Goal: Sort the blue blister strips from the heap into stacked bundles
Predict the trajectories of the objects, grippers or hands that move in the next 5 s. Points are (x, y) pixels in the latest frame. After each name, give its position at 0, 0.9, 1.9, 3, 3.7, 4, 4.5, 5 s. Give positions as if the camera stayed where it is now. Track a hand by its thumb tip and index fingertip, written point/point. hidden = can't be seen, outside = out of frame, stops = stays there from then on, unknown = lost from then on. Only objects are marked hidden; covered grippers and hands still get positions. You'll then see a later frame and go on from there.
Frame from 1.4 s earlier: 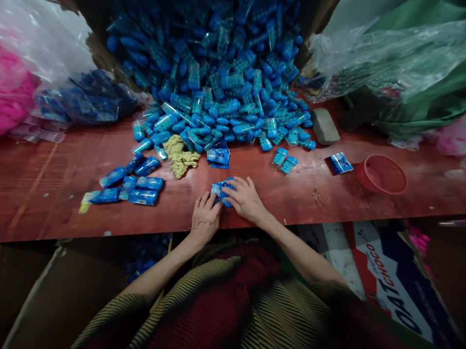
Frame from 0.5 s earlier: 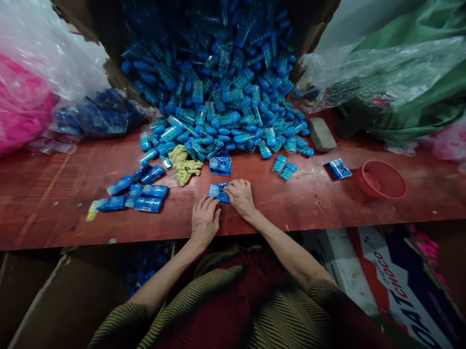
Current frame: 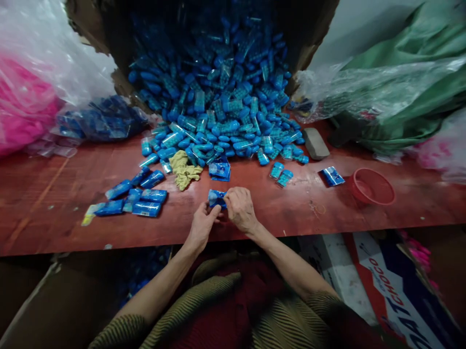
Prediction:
small blue pill bottle: (277, 171) (277, 171) (263, 170) (262, 176) (245, 200) (241, 203) (239, 207) (238, 210)
blue plastic label sleeve: (217, 202) (224, 210) (224, 209) (228, 212) (224, 208) stops
left hand: (220, 204)/(218, 201) (229, 199)/(224, 201) (225, 204)/(220, 215) (224, 208)/(220, 215) (217, 205)/(218, 214) (216, 206)/(217, 215) (212, 206)/(213, 215) (214, 205)/(212, 213)
right hand: (224, 199)/(223, 202) (228, 203)/(227, 209) (262, 173)/(267, 166) (254, 180)/(256, 170) (247, 193)/(246, 185) (244, 202)/(241, 189) (243, 210)/(245, 196) (239, 215)/(248, 204)

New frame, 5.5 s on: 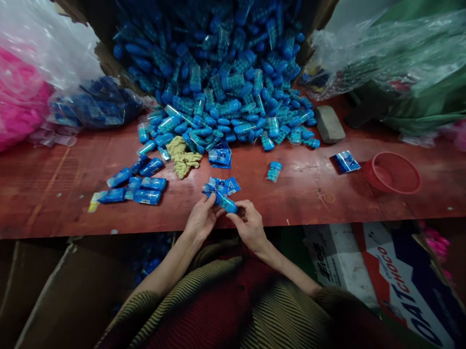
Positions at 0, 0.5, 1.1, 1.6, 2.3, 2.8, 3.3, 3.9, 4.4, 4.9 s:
small blue pill bottle: (226, 204) (229, 204) (224, 203) (225, 203) (224, 203) (222, 202) (222, 205) (221, 203) (149, 214) (130, 216)
blue plastic label sleeve: (214, 195) (212, 194) (214, 195) (218, 199) (220, 201) (219, 200) (219, 203) (219, 202) (149, 214) (130, 216)
left hand: (217, 193)/(216, 196) (221, 193)/(220, 192) (224, 200)/(228, 195) (227, 204)/(233, 205) (229, 203)/(236, 203) (230, 200)/(235, 200) (229, 207)/(235, 203) (227, 203)/(238, 211) (131, 219)/(160, 208) (210, 199)/(211, 199)
right hand: (229, 214)/(234, 207) (234, 207)/(238, 202) (233, 208)/(235, 189) (231, 212)/(226, 190) (232, 212)/(224, 192) (230, 213)/(224, 191) (230, 214)/(224, 193) (228, 213)/(221, 195) (233, 194)/(227, 189) (224, 183)/(224, 183)

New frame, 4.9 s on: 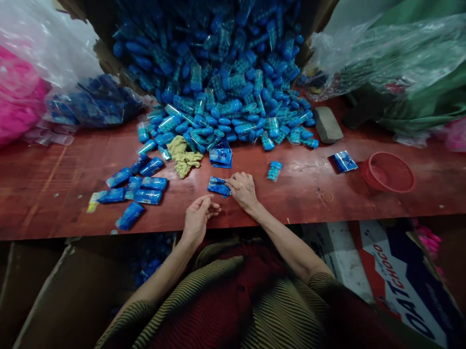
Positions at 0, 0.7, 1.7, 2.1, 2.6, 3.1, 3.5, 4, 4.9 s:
small blue pill bottle: (274, 171) (274, 171) (274, 171) (274, 171) (274, 171) (272, 167) (259, 180) (254, 179) (246, 190)
left hand: (212, 198)/(212, 198) (225, 185)/(223, 189) (225, 187)/(219, 194) (223, 180)/(219, 185) (231, 184)/(226, 189) (225, 185)/(224, 195) (219, 189)/(220, 198) (219, 194)/(219, 197) (214, 191)/(217, 196)
right hand: (225, 183)/(225, 183) (227, 180)/(228, 186) (236, 177)/(231, 180) (233, 182)/(229, 171) (229, 183)/(230, 189) (266, 168)/(273, 161) (260, 171)/(256, 165) (259, 177)/(262, 171) (250, 189)/(255, 183)

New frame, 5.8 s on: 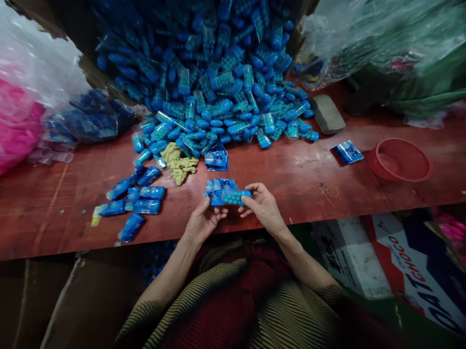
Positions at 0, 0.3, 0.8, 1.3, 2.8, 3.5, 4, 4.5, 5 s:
small blue pill bottle: (237, 198) (233, 200) (223, 203) (223, 206) (230, 212) (228, 210) stops
blue plastic label sleeve: (216, 199) (217, 200) (210, 197) (213, 198) (225, 207) stops
left hand: (212, 196)/(215, 202) (217, 198)/(217, 202) (212, 193)/(211, 194) (220, 196)/(222, 194) (234, 209)/(239, 207) (234, 207)/(239, 210) (237, 208)/(243, 206) (234, 207)/(237, 207) (231, 203)/(237, 207)
right hand: (240, 196)/(246, 190) (237, 200)/(241, 194) (229, 206)/(229, 199) (226, 216)/(228, 194) (237, 228)/(228, 186) (233, 232)/(225, 193) (235, 223)/(227, 191) (233, 217)/(224, 195) (232, 219)/(227, 187)

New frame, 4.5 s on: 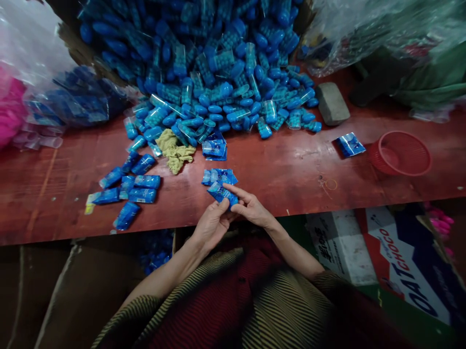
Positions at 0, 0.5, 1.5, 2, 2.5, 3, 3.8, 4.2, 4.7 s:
small blue pill bottle: (224, 197) (225, 196) (225, 196) (225, 197) (225, 195) (221, 196) (221, 199) (217, 199) (173, 207)
blue plastic label sleeve: (222, 195) (223, 194) (223, 194) (223, 195) (223, 194) (218, 195) (219, 198) (216, 199) (173, 207)
left hand: (231, 197)/(235, 198) (229, 193)/(234, 198) (231, 196)/(236, 193) (232, 200)/(238, 198) (233, 198)/(239, 194) (226, 195)/(225, 193) (224, 195)/(226, 189) (221, 197)/(222, 190) (182, 204)/(179, 203)
right hand: (229, 207)/(221, 185) (229, 209)/(224, 177) (227, 212)/(227, 179) (228, 215)/(225, 182) (229, 210)/(227, 179) (227, 200)/(224, 197) (227, 208)/(225, 181) (226, 208)/(222, 182) (216, 213)/(210, 196)

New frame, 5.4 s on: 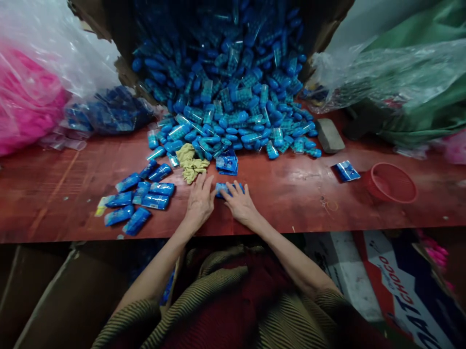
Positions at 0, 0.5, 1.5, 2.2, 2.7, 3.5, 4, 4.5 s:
stack of flat blue label sleeves: (227, 190) (225, 194) (235, 197) (232, 193) (232, 194) (228, 186) stops
left hand: (216, 193)/(215, 179) (220, 199)/(220, 181) (229, 200)/(231, 193) (228, 198)/(227, 190) (226, 197)/(227, 195) (225, 200)/(225, 186) (222, 193)/(224, 185) (222, 191)/(223, 189)
right hand: (226, 202)/(219, 189) (230, 194)/(229, 188) (239, 199)/(232, 192) (234, 195)/(234, 188) (238, 195)/(234, 192) (235, 196)/(230, 187) (235, 190)/(235, 186) (241, 188)/(241, 182)

